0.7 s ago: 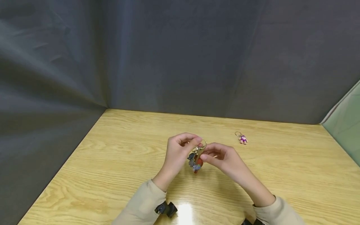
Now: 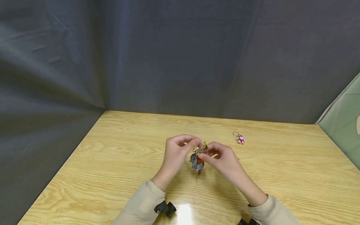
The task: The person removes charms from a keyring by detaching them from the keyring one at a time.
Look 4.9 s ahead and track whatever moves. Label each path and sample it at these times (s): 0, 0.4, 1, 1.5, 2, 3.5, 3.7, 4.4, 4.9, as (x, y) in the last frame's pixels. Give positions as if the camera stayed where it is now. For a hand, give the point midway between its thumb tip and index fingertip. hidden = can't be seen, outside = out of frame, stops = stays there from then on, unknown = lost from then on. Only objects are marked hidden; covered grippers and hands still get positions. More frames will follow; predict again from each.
keyring with key and blue-gray charms: (199, 153) (199, 147) (204, 154) (206, 150) (205, 151) (203, 153) (202, 154) (206, 157) (207, 157)
red and green figure charm: (200, 164) (196, 156) (208, 166) (208, 160) (206, 161) (218, 162) (219, 162) (224, 161) (227, 163)
left hand: (205, 140) (202, 139) (210, 145) stops
right hand: (204, 155) (210, 147) (212, 145) (214, 142) (212, 143) (216, 143) (215, 143) (216, 146) (216, 149)

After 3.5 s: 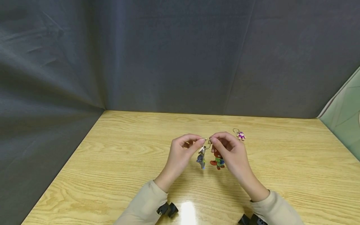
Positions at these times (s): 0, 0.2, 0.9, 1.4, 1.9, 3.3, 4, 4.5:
keyring with key and blue-gray charms: (203, 151) (202, 152) (205, 155) (206, 154) (210, 150) (207, 152) (211, 155) (205, 154)
red and green figure charm: (218, 160) (219, 160) (225, 159) (227, 161) (226, 161) (215, 152) (220, 159) (219, 160)

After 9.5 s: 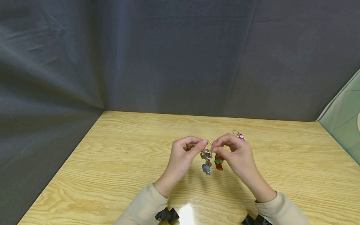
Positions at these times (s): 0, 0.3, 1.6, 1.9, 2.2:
keyring with key and blue-gray charms: (206, 155) (204, 151) (201, 148) (200, 148) hidden
red and green figure charm: (219, 161) (218, 155) (263, 141) (263, 142) hidden
left hand: (210, 143) (208, 141) (204, 137) (204, 137) unknown
right hand: (217, 148) (221, 141) (267, 126) (268, 126) unknown

